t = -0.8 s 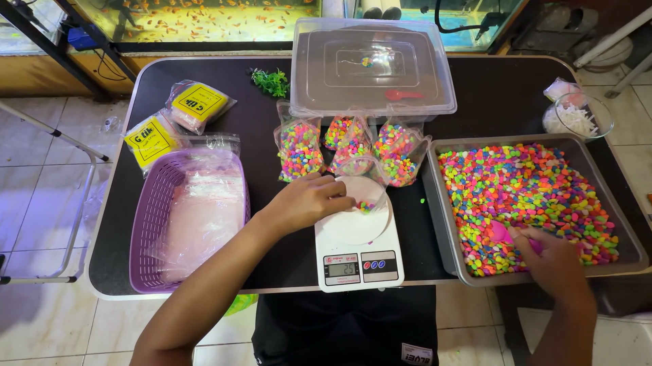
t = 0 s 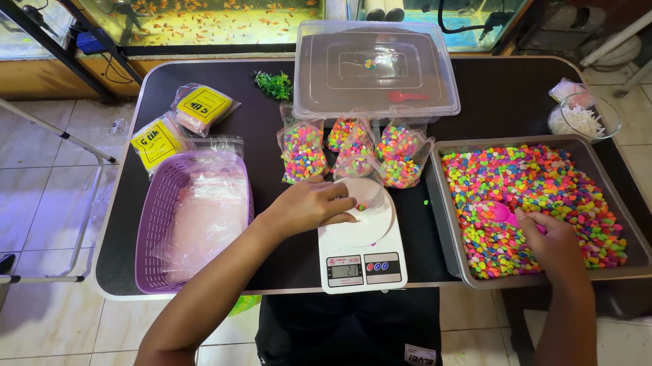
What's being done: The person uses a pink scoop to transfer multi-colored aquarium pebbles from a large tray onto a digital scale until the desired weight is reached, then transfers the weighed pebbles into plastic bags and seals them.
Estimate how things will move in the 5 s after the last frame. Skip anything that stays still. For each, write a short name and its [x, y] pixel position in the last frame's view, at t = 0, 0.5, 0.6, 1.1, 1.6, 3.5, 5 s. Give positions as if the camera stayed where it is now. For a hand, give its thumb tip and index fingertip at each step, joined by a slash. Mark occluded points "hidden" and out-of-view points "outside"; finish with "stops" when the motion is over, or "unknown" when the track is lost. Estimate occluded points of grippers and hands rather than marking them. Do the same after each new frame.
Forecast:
pink plastic scoop: [502, 213] [493, 202] [474, 197] [379, 184] [360, 183] [366, 181] [510, 209]
small clear plastic bag with a few pebbles: [364, 199] [363, 198] [362, 198] [364, 198] [360, 200] [351, 206] [351, 206]
left hand: [356, 219]/[349, 205] [356, 223]/[355, 197] [356, 224]/[355, 193] [356, 221]/[341, 206] [357, 218]/[340, 206] outside [303, 199]/[303, 197]
right hand: [518, 215]/[523, 241] [509, 203]/[502, 214] [494, 198]/[491, 220] [397, 179]/[393, 188] [372, 187]/[375, 186] [383, 182]/[383, 183] [516, 218]/[522, 225]

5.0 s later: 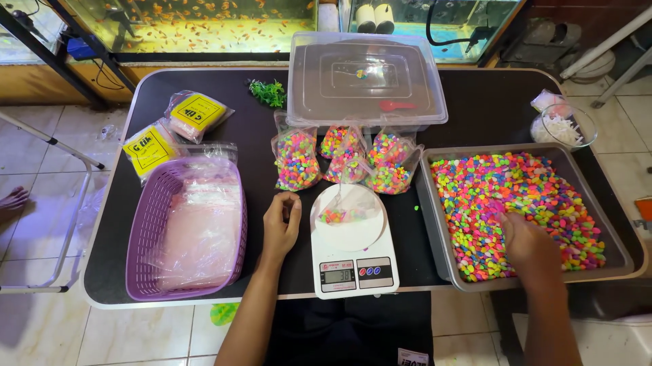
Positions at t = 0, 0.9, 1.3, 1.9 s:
right hand: [503, 220]/[509, 227] [504, 224]/[505, 235] [509, 223]/[506, 234] [520, 220]/[516, 222]

